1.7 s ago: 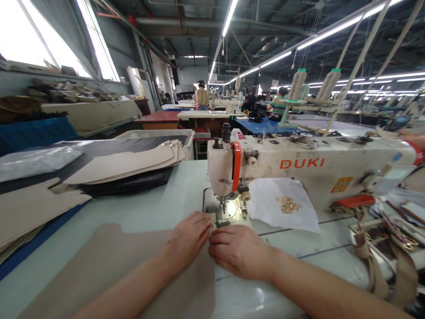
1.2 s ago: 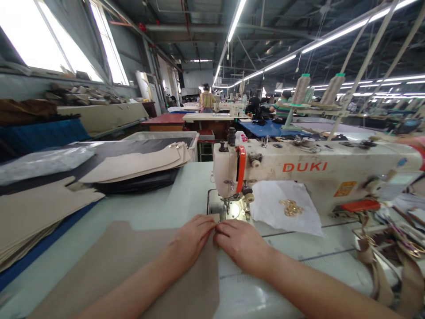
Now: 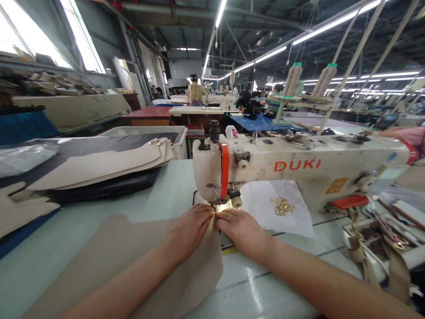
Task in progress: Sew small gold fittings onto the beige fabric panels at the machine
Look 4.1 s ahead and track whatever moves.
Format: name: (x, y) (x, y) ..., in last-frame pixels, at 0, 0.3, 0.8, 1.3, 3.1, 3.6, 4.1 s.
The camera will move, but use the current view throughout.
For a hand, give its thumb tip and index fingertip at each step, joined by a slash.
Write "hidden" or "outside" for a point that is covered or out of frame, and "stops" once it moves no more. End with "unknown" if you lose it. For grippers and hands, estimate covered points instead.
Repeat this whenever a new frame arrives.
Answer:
beige fabric panel: (136, 261) (134, 265) (130, 272) (136, 266) (26, 86) (100, 167) (103, 169)
left hand: (212, 218)/(218, 218) (212, 218)/(217, 218) (211, 224)/(216, 222) (211, 219)/(216, 219) outside/(24, 130) (117, 183)/(113, 168) outside
right hand: (219, 233)/(217, 232) (219, 233)/(217, 231) (219, 242)/(216, 243) (219, 238)/(216, 241) (206, 264)/(195, 258) (201, 269)/(196, 261) (207, 268)/(199, 266)

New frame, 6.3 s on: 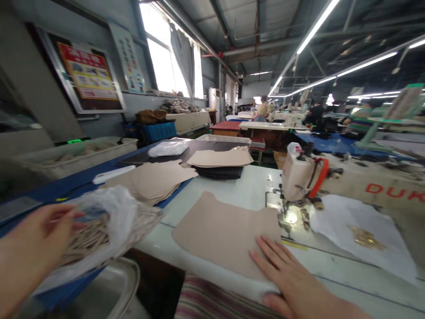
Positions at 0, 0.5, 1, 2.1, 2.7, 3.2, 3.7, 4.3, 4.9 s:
beige fabric panel: (226, 233) (241, 226) (238, 220) (233, 221) stops
small beige fabric tab: hidden (240, 195) (258, 195) (261, 195) (267, 197) (266, 198) (275, 208) (281, 215) (277, 214)
small gold ring fitting: hidden hidden hidden hidden hidden hidden (332, 223) (287, 217) (280, 215)
right hand: (268, 298)/(252, 257) (260, 302)/(252, 247) (259, 267)/(252, 245) (362, 253)/(314, 217) (367, 232)/(359, 230) (362, 233)/(356, 236) (333, 225)/(327, 224) (291, 216)/(290, 218) (283, 213)/(283, 216)

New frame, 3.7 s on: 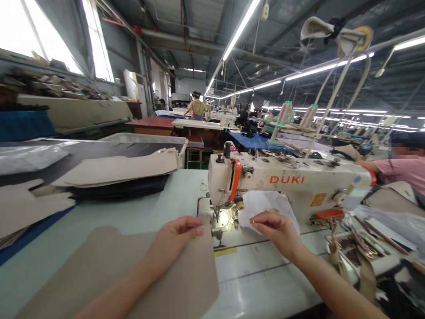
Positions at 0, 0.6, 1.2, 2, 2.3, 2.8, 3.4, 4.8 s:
small beige fabric tab: (201, 226) (207, 234) (203, 233) (201, 238) (202, 238) (204, 236) (203, 238) (207, 238)
small gold ring fitting: (253, 222) (214, 234) (206, 234) (204, 239) (204, 238) (207, 236) (207, 235) (211, 238)
left hand: (202, 228)/(201, 227) (208, 234)/(205, 235) (208, 235)/(201, 230) (204, 242)/(203, 241) (201, 241)/(200, 242) (204, 239)/(199, 239) (201, 238)/(198, 240) (203, 240)/(206, 238)
right hand: (253, 224)/(250, 224) (216, 232)/(217, 232) (208, 233)/(210, 234) (204, 242)/(208, 235) (207, 242)/(207, 241) (209, 235)/(212, 239) (206, 239)/(207, 234) (214, 241)/(213, 245)

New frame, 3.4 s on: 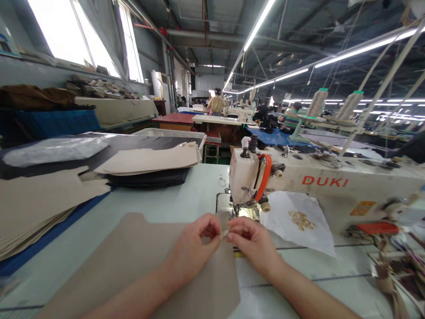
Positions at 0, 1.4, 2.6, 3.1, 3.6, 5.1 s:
beige fabric panel: (154, 266) (154, 266) (146, 293) (149, 290) (152, 285) (156, 277)
small beige fabric tab: (223, 235) (227, 235) (231, 231) hidden hidden hidden
left hand: (222, 235)/(219, 237) (223, 237)/(225, 234) (225, 237)/(227, 246) (225, 238)/(227, 245) (230, 237)/(229, 248) (230, 237)/(230, 244)
right hand: (227, 237)/(228, 231) (234, 239)/(233, 243) (233, 239)/(234, 243) (243, 276)/(242, 274) (234, 262)/(233, 263) (231, 271)/(230, 272)

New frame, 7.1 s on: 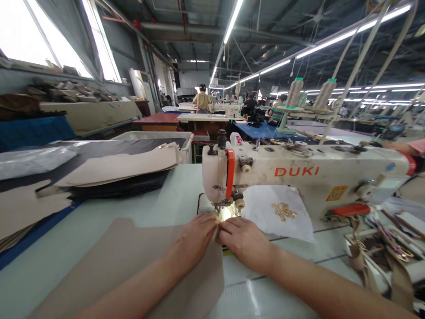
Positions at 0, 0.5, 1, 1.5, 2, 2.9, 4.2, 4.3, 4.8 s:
beige fabric panel: (139, 268) (147, 254) (147, 256) (145, 264) (144, 260) (145, 258) (77, 88) (101, 102) (117, 168)
left hand: (216, 225)/(223, 227) (216, 218)/(221, 219) (217, 218)/(221, 220) (214, 222)/(219, 221) (216, 222)/(220, 225) (216, 218)/(220, 220) (55, 140)/(76, 131) (78, 146)/(95, 137) (135, 186)/(134, 171)
right hand: (222, 243)/(223, 242) (222, 233)/(222, 233) (221, 233)/(221, 232) (221, 241)/(220, 242) (221, 242)/(221, 242) (221, 238)/(220, 239) (213, 255)/(201, 254) (214, 254)/(201, 253) unknown

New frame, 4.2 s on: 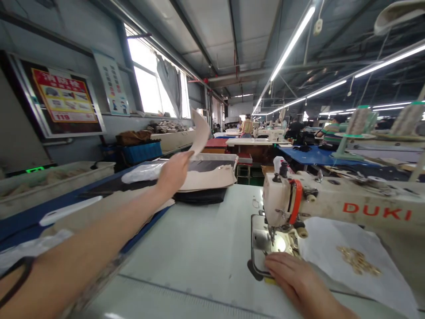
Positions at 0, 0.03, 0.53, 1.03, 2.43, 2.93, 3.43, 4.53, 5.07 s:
beige fabric panel: (200, 135) (206, 140) (200, 181) stops
beige fabric panel: (103, 210) (103, 210) (103, 210) (97, 219) hidden (218, 285) (203, 279) (210, 263) (210, 263)
small beige fabric tab: hidden hidden hidden hidden hidden hidden (217, 252) (254, 227) (257, 232)
left hand: (190, 163)/(194, 157) (195, 166)/(199, 161) (209, 196)/(208, 184) (147, 212)/(144, 219) outside/(8, 315) outside (222, 258)/(226, 251) (253, 231)/(253, 231) (256, 235)/(257, 237)

